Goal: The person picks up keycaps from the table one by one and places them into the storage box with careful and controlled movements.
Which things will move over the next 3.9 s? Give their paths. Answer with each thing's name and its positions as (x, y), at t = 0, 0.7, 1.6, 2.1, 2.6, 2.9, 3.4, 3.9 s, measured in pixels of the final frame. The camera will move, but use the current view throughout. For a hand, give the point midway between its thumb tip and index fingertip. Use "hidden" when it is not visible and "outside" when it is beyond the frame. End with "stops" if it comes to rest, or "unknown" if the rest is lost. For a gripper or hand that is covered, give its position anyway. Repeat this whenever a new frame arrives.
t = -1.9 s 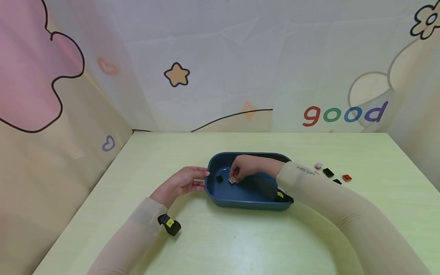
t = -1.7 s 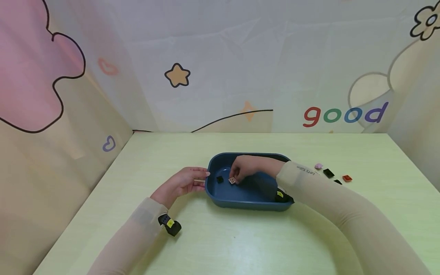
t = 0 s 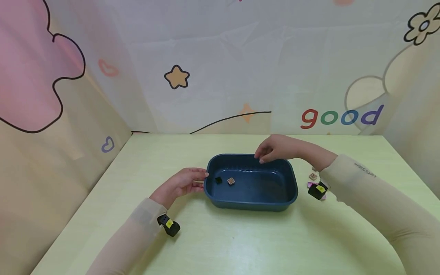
right hand: (258, 158) (279, 159) (304, 169) (314, 181) (316, 189) stops

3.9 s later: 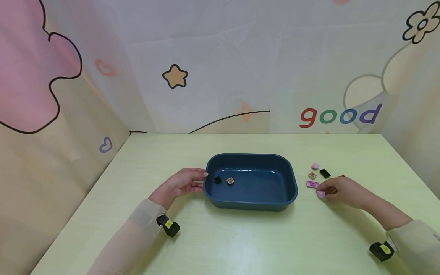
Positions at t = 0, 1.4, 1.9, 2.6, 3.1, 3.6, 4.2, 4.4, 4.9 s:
light pink keycap: (321, 195) (319, 170) (312, 160) (290, 148) (271, 147) (257, 153) (245, 160) (243, 162) (241, 168)
right hand: (315, 191) (313, 169) (306, 160) (287, 149) (270, 148) (256, 152) (245, 159) (243, 161) (241, 166)

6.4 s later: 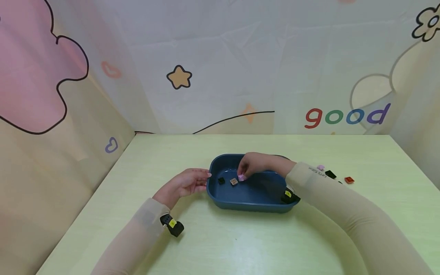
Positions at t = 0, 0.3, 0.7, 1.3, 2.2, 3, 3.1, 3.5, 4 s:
right hand: (241, 175) (242, 176) (242, 177) (243, 173) (254, 154) (285, 154) (289, 155) (304, 158) (330, 159)

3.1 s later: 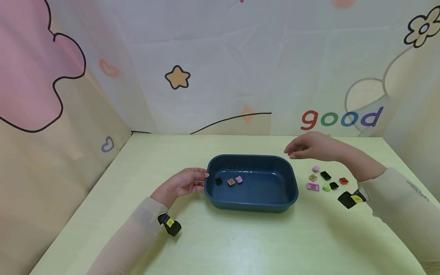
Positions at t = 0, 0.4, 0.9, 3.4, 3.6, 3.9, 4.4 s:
red keycap: (344, 181) (344, 181) (344, 181) hidden (345, 177) (344, 170) (340, 164)
right hand: (285, 155) (300, 158) (325, 160) unknown

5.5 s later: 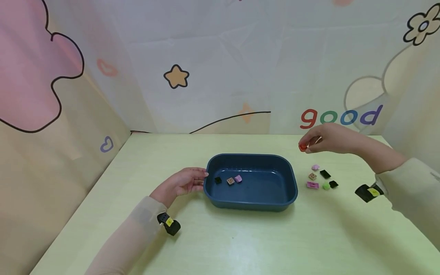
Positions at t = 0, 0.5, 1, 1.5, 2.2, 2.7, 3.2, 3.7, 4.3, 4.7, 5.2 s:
red keycap: (302, 147) (283, 144) (257, 145) (235, 158) (225, 169) (221, 177) (220, 182) (220, 186) (220, 189) stops
right hand: (300, 149) (281, 146) (256, 147) (237, 158) (227, 168) (223, 174) (222, 179) (222, 184) (222, 186) stops

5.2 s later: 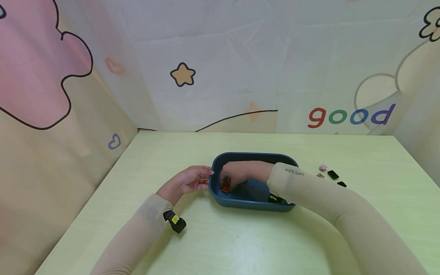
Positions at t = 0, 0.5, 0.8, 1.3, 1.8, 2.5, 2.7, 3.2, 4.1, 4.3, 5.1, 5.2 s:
right hand: (226, 187) (227, 183) (230, 176) (239, 167) (250, 162) (275, 159) (285, 159) (305, 165) (327, 172) (331, 174) (337, 182) (337, 182)

